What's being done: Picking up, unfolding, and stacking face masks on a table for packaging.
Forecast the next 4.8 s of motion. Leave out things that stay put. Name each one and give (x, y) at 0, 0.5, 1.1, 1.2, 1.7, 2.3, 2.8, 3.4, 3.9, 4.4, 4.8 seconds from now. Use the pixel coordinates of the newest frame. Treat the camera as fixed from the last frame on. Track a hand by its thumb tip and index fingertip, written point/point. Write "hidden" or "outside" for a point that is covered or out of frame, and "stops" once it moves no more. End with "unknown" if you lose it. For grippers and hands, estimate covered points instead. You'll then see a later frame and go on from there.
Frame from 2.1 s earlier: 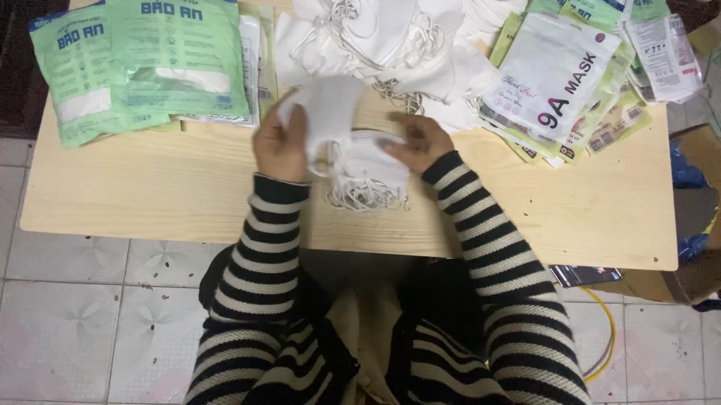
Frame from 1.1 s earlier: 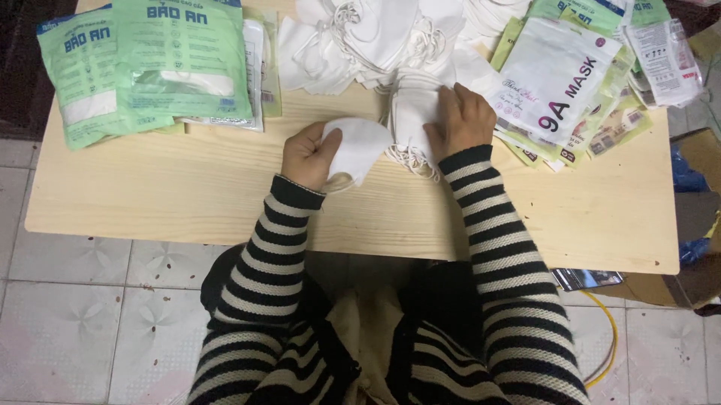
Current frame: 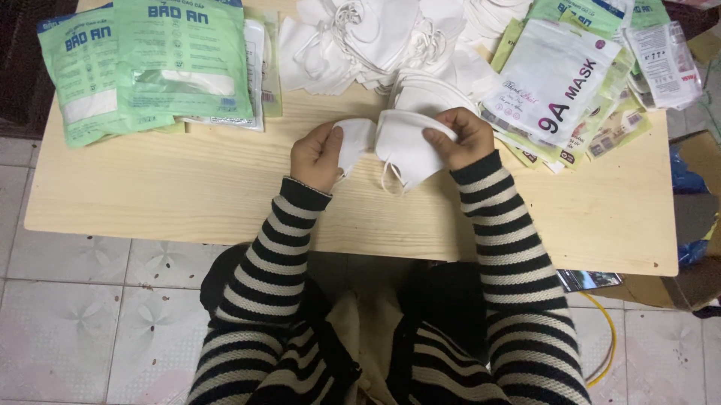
bunch of white face masks: (353, 144) (370, 164) (369, 166) (369, 166) (368, 182) (371, 177) (374, 176) (375, 173) (363, 168) (374, 173) (376, 172)
white face mask: (410, 146) (387, 169) (373, 167) (373, 167) (368, 182) (372, 177) (377, 176) (377, 173) (363, 168) hidden hidden
left hand: (336, 128)/(345, 127) (351, 134)/(365, 139) (356, 136)/(366, 146) (357, 132)/(367, 139) (361, 141)/(371, 154) (363, 145)/(371, 164) (367, 152)/(376, 158) (364, 148)/(372, 153) (353, 141)/(362, 142) (363, 138)/(373, 153) (360, 136)/(370, 151)
right hand: (425, 129)/(435, 120) (399, 148)/(405, 141) (385, 148)/(393, 133) (387, 148)/(390, 136) (374, 165)/(370, 144) (388, 160)/(390, 153) (400, 150)/(397, 139) (428, 129)/(442, 95) (428, 128)/(435, 123) (384, 150)/(392, 146) (425, 130)/(442, 97)

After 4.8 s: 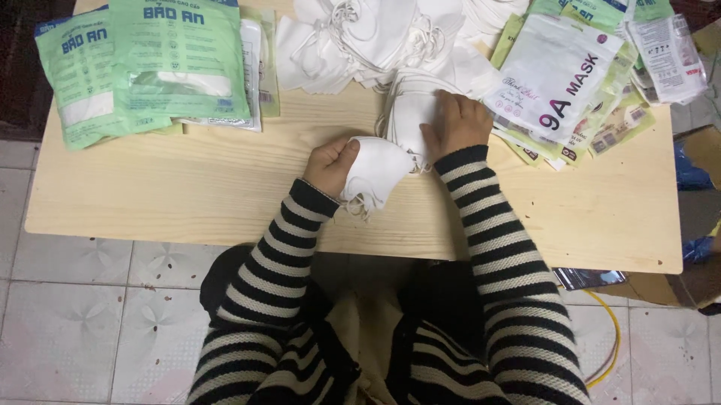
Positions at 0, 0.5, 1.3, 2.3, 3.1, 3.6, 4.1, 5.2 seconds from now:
left hand: (359, 135)/(369, 150) (351, 135)/(363, 144) (361, 140)/(371, 139) (358, 143)/(369, 138) (352, 138)/(363, 139) (357, 139)/(368, 131) (356, 139)/(366, 132) (352, 147)/(350, 117)
right hand: (425, 128)/(442, 94) (459, 97)/(461, 97) (399, 133)/(400, 135) (436, 116)/(438, 116) (393, 144)/(395, 141) (429, 127)/(442, 112) (441, 116)/(448, 113) (410, 127)/(417, 121)

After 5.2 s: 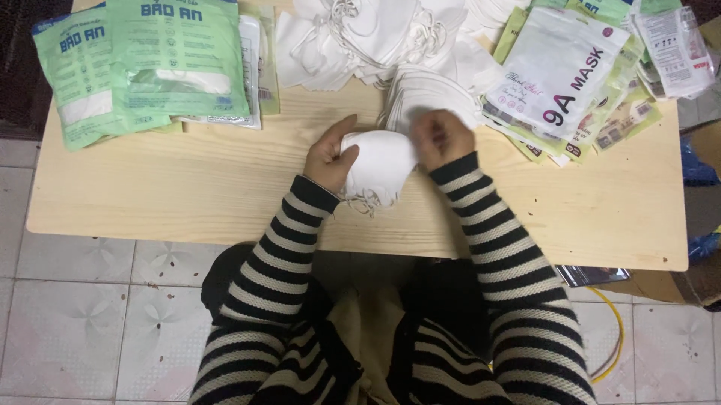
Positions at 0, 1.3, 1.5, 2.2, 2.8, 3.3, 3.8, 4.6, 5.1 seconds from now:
bunch of white face masks: (376, 166) (376, 167) (377, 166) (362, 164) (377, 166) (380, 168) (379, 169) (366, 171) (378, 169)
left hand: (354, 147)/(351, 116) (356, 149)/(367, 140) (356, 148)/(368, 139) (349, 128)/(361, 133) (363, 141)/(367, 145) (364, 141)/(369, 143) (359, 143)/(366, 144) (350, 138)/(357, 152) (363, 141)/(368, 146)
right hand: (413, 126)/(419, 120) (448, 118)/(448, 123) (445, 117)/(443, 122) (411, 135)/(415, 131) (411, 123)/(423, 113) (438, 127)/(447, 111) (437, 122)/(445, 114) (422, 130)/(419, 124) (416, 120)/(422, 106)

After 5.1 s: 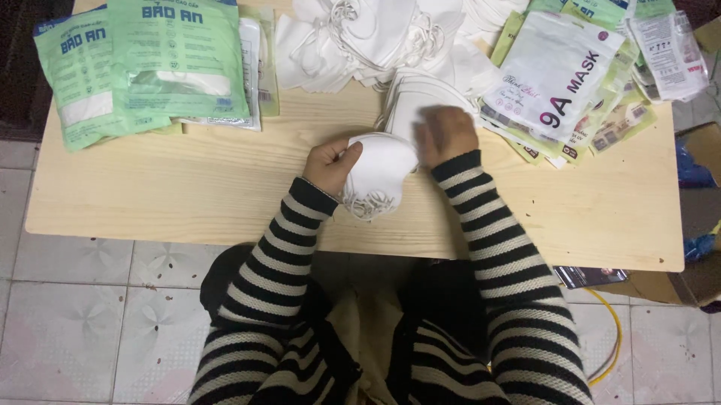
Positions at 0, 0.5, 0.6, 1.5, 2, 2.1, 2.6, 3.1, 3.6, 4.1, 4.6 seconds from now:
bunch of white face masks: (377, 169) (378, 170) (378, 170) (378, 172) (377, 167) (378, 168) (376, 167) (378, 174) (381, 170) (416, 144) (418, 156)
white face mask: hidden hidden hidden hidden hidden hidden hidden hidden hidden (495, 69) (410, 133)
left hand: (363, 142)/(368, 146) (364, 144)/(367, 146) (361, 145)/(365, 148) (367, 145)/(368, 145) (357, 152)/(358, 119) (358, 151)/(362, 124) (358, 151)/(372, 143) (370, 151)/(371, 148) (365, 145)/(358, 159) (407, 119)/(406, 121) (415, 109)/(411, 88)
right hand: (415, 121)/(421, 107) (432, 123)/(443, 117) (447, 112)/(453, 110) (391, 163)/(398, 143) (427, 135)/(440, 109) (425, 134)/(435, 118) (464, 101)/(477, 98) (388, 159)/(395, 150) (431, 117)/(436, 115) (532, 74)/(534, 58) (424, 123)/(429, 123)

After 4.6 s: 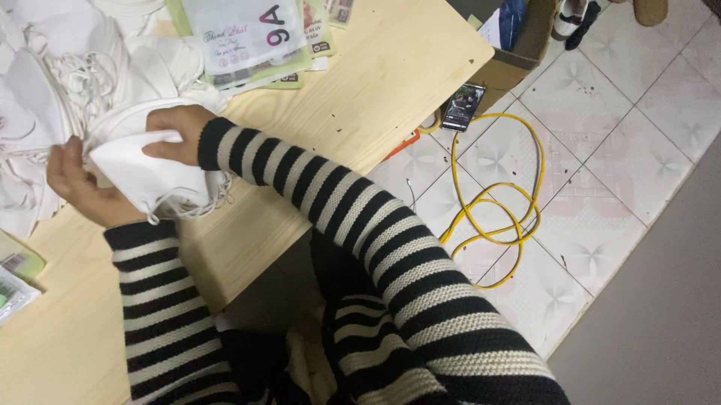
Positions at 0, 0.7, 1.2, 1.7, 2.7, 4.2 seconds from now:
white face mask: (146, 169) (109, 184) (125, 208) (119, 205) (70, 225) (105, 223)
left hand: (114, 150)/(78, 140) (54, 177)/(72, 177) (84, 204)/(93, 196) (73, 199)/(78, 213) (24, 242)/(36, 216) (81, 221)/(97, 196)
right hand: (144, 150)/(157, 143) (171, 142)/(160, 93) (178, 141)/(174, 109) (185, 119)/(161, 119) (150, 154)/(147, 145) (114, 216)/(102, 207)

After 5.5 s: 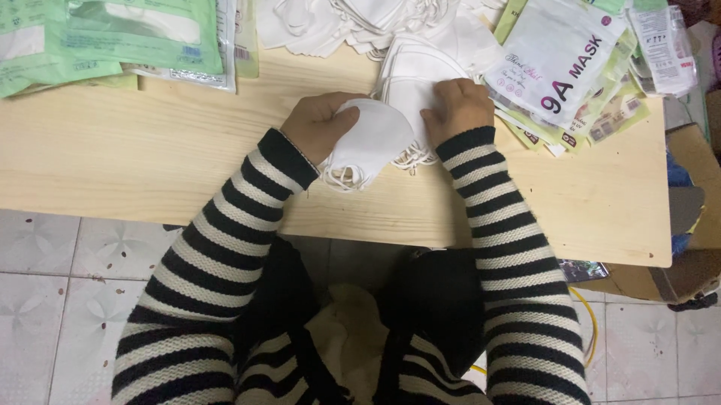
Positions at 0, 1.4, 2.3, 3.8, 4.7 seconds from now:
white face mask: (366, 137) (356, 134) (370, 131) (345, 106) (355, 112)
left hand: (355, 110)/(367, 96) (352, 96)/(362, 87) (347, 87)/(368, 81) (348, 93)/(352, 85) (351, 93)/(350, 91)
right hand: (427, 111)/(439, 89) (403, 112)/(409, 100) (388, 111)/(397, 109) (431, 83)/(434, 81) (420, 120)/(435, 82)

